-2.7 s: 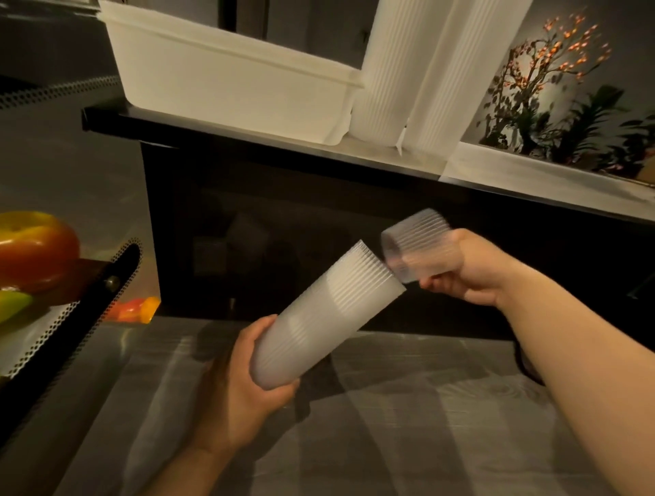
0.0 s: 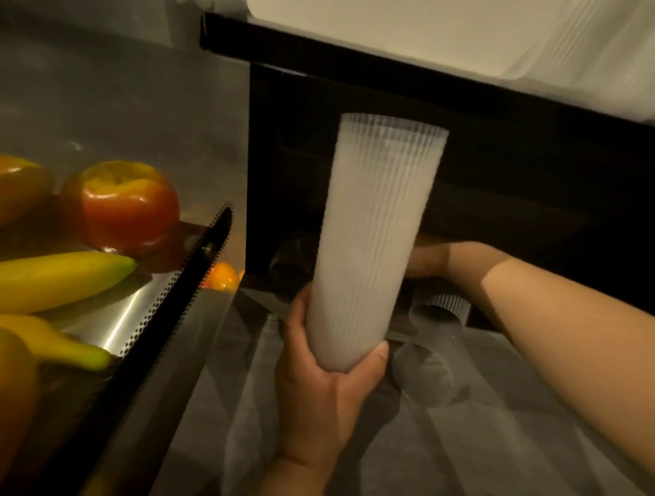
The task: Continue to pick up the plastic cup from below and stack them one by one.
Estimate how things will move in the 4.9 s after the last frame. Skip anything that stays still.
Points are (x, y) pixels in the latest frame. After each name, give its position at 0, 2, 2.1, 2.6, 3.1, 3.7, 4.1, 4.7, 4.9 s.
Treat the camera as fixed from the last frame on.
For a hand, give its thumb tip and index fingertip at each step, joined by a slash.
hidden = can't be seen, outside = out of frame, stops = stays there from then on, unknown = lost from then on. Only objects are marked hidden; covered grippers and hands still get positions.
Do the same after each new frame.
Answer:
stack of ribbed plastic cups: (370, 240) (435, 365) (414, 342) (411, 351) (400, 356) (392, 338) (391, 334) (379, 315) (370, 310)
clear ribbed plastic cup: (431, 370) (431, 370) (639, 443) outside (627, 286) (621, 251) (552, 238) hidden hidden
clear ribbed plastic cup: hidden hidden hidden hidden hidden hidden (508, 362) (508, 362) (445, 334)
left hand: (399, 362)/(317, 285) (416, 474)/(363, 344) (395, 458)/(353, 352) (384, 460)/(341, 364) (389, 461)/(344, 367) (390, 452)/(338, 363) (390, 449)/(330, 360) (387, 436)/(306, 350) (387, 435)/(306, 353)
right hand: (363, 269)/(359, 273) (596, 371)/(628, 305) (570, 438)/(579, 360) outside (593, 253)/(547, 224) (603, 287)/(633, 126) (547, 255)/(506, 139) (465, 276)/(468, 233) (402, 339)/(426, 272)

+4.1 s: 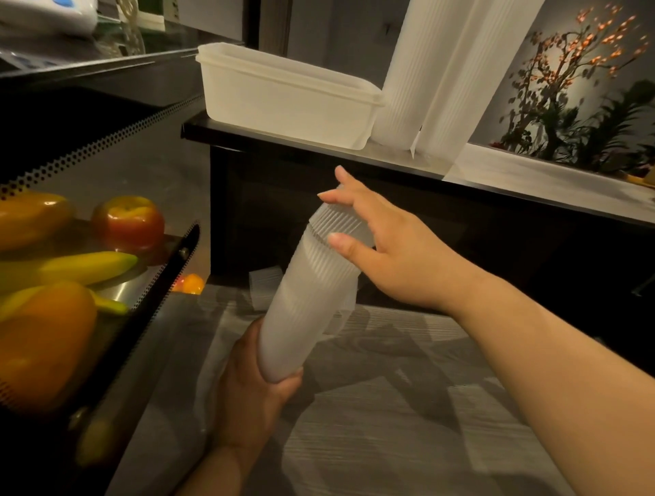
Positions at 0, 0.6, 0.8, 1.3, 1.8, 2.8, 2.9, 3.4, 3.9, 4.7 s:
stack of ribbed plastic cups: (305, 302) (299, 291) (292, 288) (302, 293) (294, 291) (310, 291) (308, 295) (298, 291) (296, 284) (303, 290)
clear ribbed plastic cup: (346, 294) (346, 294) (333, 296) (402, 207) hidden hidden hidden hidden hidden hidden
clear ribbed plastic cup: hidden hidden hidden hidden hidden (410, 203) (366, 211) (320, 228) hidden hidden
clear ribbed plastic cup: hidden hidden hidden (334, 311) (334, 311) (334, 311) (334, 311) (334, 311) (326, 309) (336, 201)
left hand: (305, 373)/(265, 319) (304, 367)/(250, 315) (303, 365)/(250, 316) (306, 367)/(261, 315) (302, 368)/(256, 315) (305, 368)/(266, 314) (305, 368)/(266, 315) (304, 365)/(261, 314) (305, 366)/(253, 315) (308, 369)/(264, 315)
right hand: (331, 238)/(317, 191) (343, 261)/(347, 236) (318, 309)/(335, 264) (401, 215)/(422, 170) (347, 226)/(311, 206) (411, 195)/(423, 180) (361, 208)/(367, 190) (330, 237)/(311, 203) (304, 329)/(316, 294) (332, 205)/(338, 154)

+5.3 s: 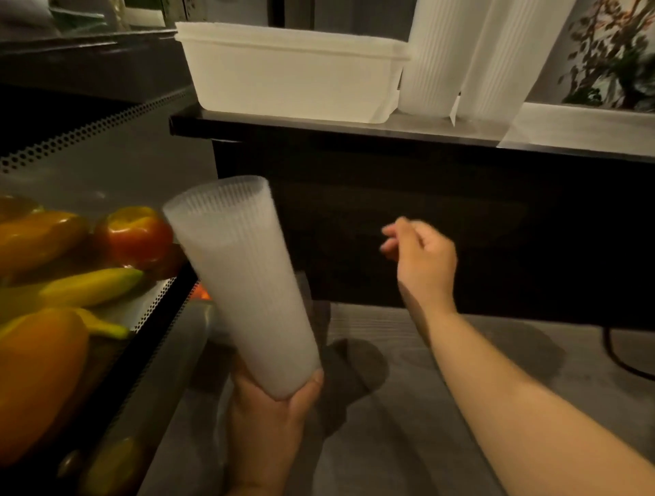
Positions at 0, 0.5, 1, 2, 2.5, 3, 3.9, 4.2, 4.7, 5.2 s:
stack of ribbed plastic cups: (251, 286) (241, 289) (309, 290) (342, 287) (347, 278) (348, 289) (340, 291) (347, 291) (340, 292) (347, 298)
clear ribbed plastic cup: (305, 291) (350, 263) (438, 207) hidden hidden hidden hidden hidden hidden hidden
clear ribbed plastic cup: hidden hidden hidden hidden hidden (420, 270) (371, 162) (378, 164) (369, 163) (388, 169)
left hand: (326, 382)/(255, 341) (326, 372)/(244, 348) (335, 380)/(263, 325) (333, 389)/(287, 329) (332, 386)/(265, 326) (338, 393)/(288, 325) (335, 386)/(280, 321) (337, 388)/(288, 322) (339, 392)/(290, 327) (342, 392)/(287, 326)
right hand: (400, 219)/(383, 235) (280, 305)/(282, 277) (484, 135)/(453, 157) (430, 155)/(398, 178) unknown

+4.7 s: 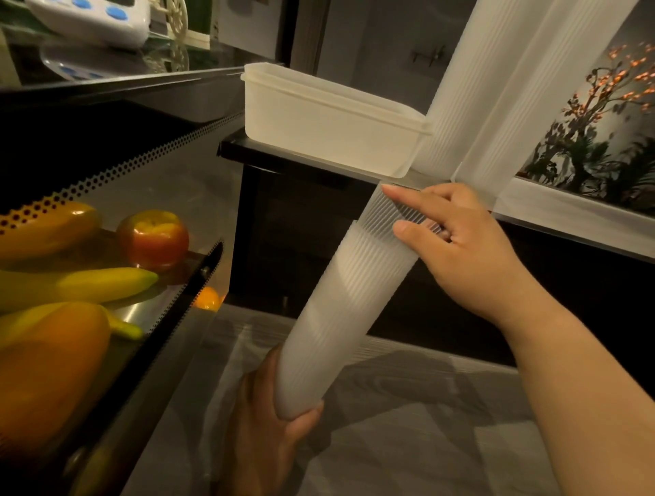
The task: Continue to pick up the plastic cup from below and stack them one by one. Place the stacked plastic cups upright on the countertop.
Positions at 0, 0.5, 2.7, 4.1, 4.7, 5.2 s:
stack of ribbed plastic cups: (341, 319) (347, 325) outside outside stops
tallest stack of ribbed plastic cups: (479, 82) (479, 82) (479, 82) (456, 68) outside (301, 11)
clear ribbed plastic cup: (397, 218) (412, 225) hidden hidden hidden hidden
left hand: (327, 413)/(291, 346) (329, 414)/(287, 344) outside (568, 26)/outside outside outside
right hand: (398, 219)/(382, 180) (418, 217)/(395, 188) outside outside outside outside

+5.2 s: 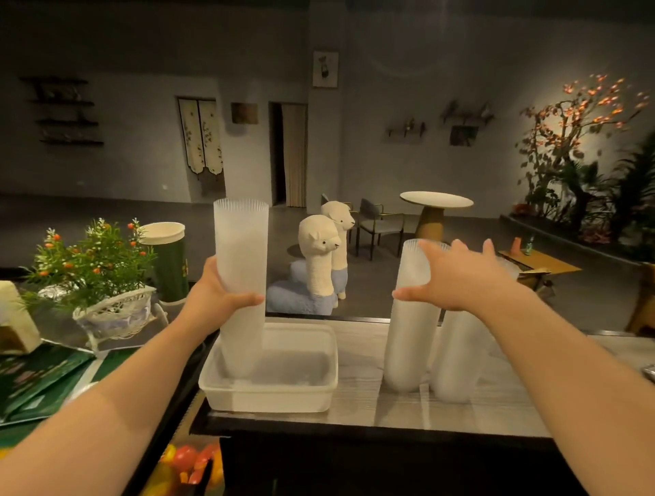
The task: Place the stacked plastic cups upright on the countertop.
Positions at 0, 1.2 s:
stack of ribbed plastic cups: (413, 317) (286, 305)
left hand: (265, 296)/(226, 258) (255, 311)/(223, 265)
right hand: (392, 285)/(421, 239) (263, 272)/(294, 224)

